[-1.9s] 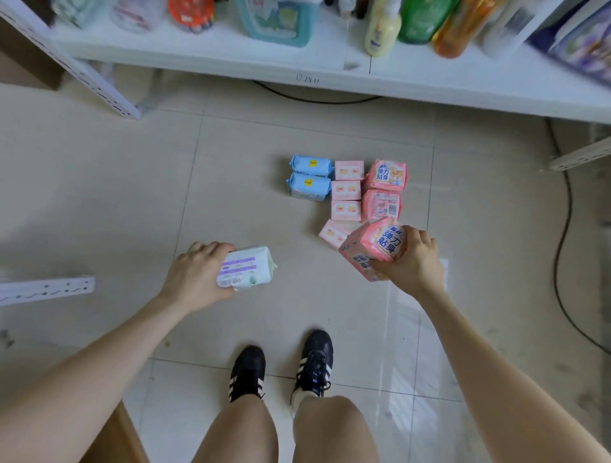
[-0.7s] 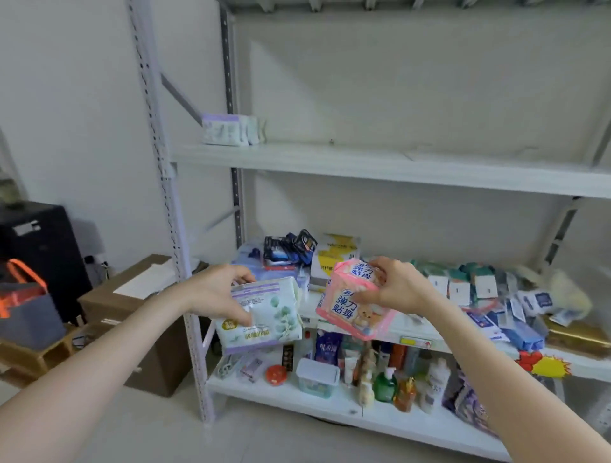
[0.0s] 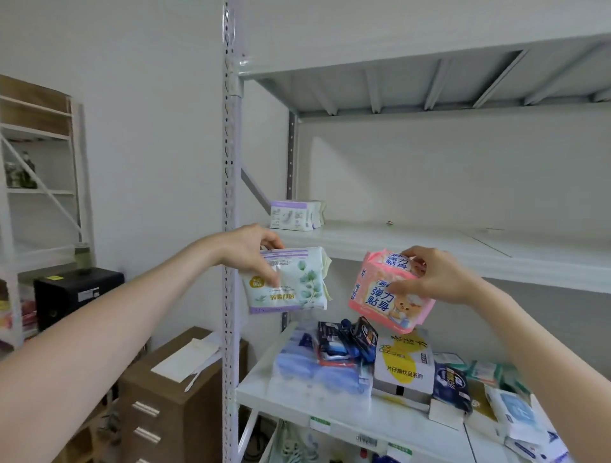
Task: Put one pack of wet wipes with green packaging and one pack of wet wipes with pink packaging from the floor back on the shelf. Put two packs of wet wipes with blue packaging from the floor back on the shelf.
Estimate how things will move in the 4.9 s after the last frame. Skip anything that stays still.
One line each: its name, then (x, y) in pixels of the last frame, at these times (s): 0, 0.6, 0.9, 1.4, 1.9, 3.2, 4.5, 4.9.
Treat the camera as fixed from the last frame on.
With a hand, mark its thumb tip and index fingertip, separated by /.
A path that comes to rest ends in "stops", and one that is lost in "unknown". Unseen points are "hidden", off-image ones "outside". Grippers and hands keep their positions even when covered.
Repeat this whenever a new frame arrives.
green and purple wipes pack: (285, 280) (274, 222) (277, 215) stops
pink soft pack with bear picture: (391, 291) (357, 228) (350, 220) (341, 222) (341, 224) (343, 218) (336, 215) (336, 215)
left hand: (278, 284)/(285, 257) (270, 222)/(276, 208) (273, 213)/(279, 202) (280, 215)/(290, 201) (324, 212)/(333, 202) (331, 209)/(334, 205) (330, 241)/(329, 217) (336, 339)/(334, 305)
right hand: (384, 288)/(396, 258) (349, 224)/(360, 204) (343, 217)/(353, 199) (332, 215)/(343, 201) (346, 219)/(357, 207) (345, 212)/(354, 204) (354, 240)/(367, 223) (370, 338)/(383, 310)

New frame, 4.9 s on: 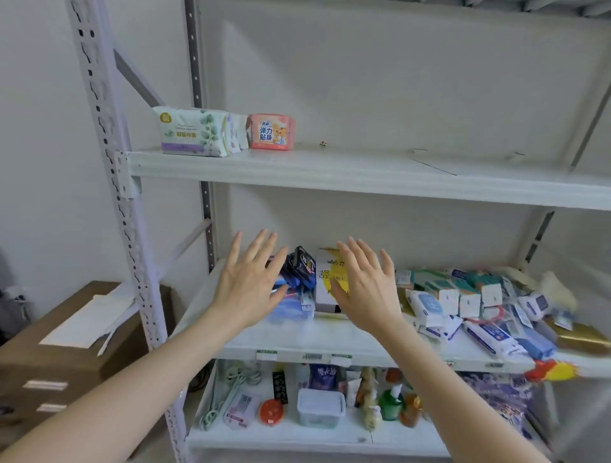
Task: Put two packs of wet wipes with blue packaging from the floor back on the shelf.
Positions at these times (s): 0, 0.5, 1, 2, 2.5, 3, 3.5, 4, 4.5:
left hand: (291, 282)/(284, 243) outside/(326, 451) outside outside outside outside outside outside outside
right hand: (331, 275)/(341, 242) outside/(405, 452) outside outside outside outside outside outside outside

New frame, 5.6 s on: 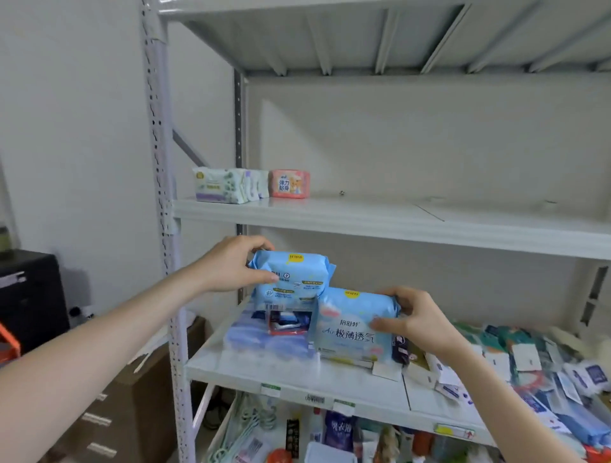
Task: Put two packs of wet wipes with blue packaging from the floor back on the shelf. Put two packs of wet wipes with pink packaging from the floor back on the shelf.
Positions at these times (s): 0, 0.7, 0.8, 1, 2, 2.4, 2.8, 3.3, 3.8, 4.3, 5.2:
blue wipes pack: (292, 281) (310, 162) (314, 155) (312, 152) (323, 170) (323, 177) (308, 177) (308, 177) (308, 177) hidden hidden
blue wipes pack: (354, 327) (364, 205) (365, 194) (358, 186) (354, 183) (352, 190) (335, 189) (329, 188) stops
left hand: (277, 279)/(274, 259) (300, 157)/(297, 145) (304, 151)/(300, 140) (304, 150)/(299, 141) (324, 171)/(320, 166) (319, 178)/(320, 175) (315, 180)/(320, 177) (316, 184)/(323, 176) (318, 184)/(319, 173) (311, 189)/(311, 171) (314, 254)/(308, 228)
right hand: (370, 326)/(374, 304) (379, 202)/(382, 187) (379, 191)/(382, 177) (371, 183)/(374, 171) (363, 179)/(364, 173) (361, 186)/(363, 181) (343, 187)/(349, 173) (337, 187)/(339, 176) (336, 186)/(343, 175) (333, 186)/(343, 168) (353, 256)/(363, 231)

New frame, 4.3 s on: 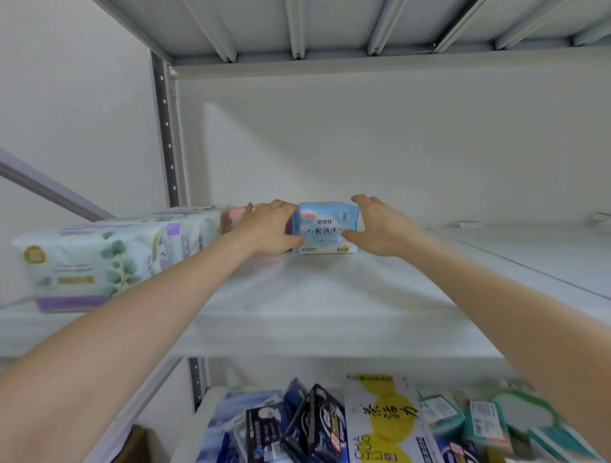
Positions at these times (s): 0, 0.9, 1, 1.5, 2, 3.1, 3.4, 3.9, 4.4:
left hand: (302, 238)/(297, 205) outside/(340, 385) outside unknown
right hand: (343, 229)/(354, 197) outside/(488, 373) outside unknown

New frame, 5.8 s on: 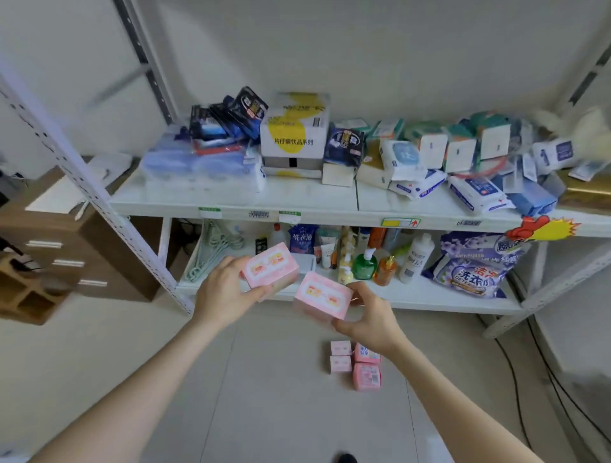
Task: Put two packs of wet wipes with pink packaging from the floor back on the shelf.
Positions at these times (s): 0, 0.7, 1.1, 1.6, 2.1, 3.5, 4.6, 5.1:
small pink box: (270, 268) (127, 19) outside outside outside outside outside outside
small pink box: (323, 298) (278, 99) outside outside outside outside outside outside
left hand: (270, 286)/(256, 261) (120, 40)/outside outside outside outside outside outside outside
right hand: (332, 322)/(343, 294) (307, 123)/(323, 76) outside outside outside outside outside outside

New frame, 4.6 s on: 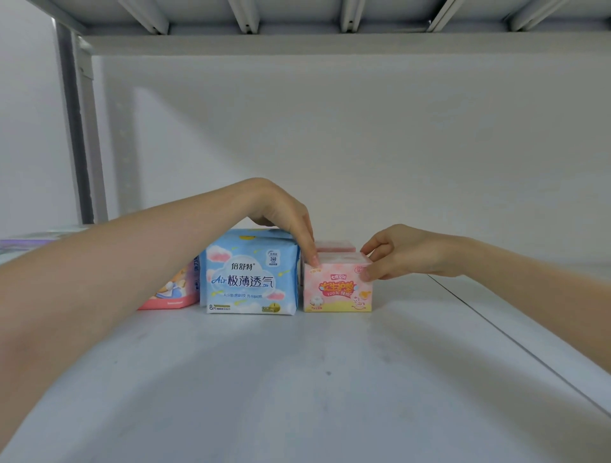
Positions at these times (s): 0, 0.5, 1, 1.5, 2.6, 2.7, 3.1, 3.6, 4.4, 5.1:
left hand: (317, 266)/(310, 257) (312, 259)/(310, 253) (318, 259)/(315, 251) (312, 262)/(308, 219) unknown
right hand: (362, 278)/(359, 259) (352, 274)/(352, 255) (353, 271)/(355, 252) (375, 279)/(384, 230) unknown

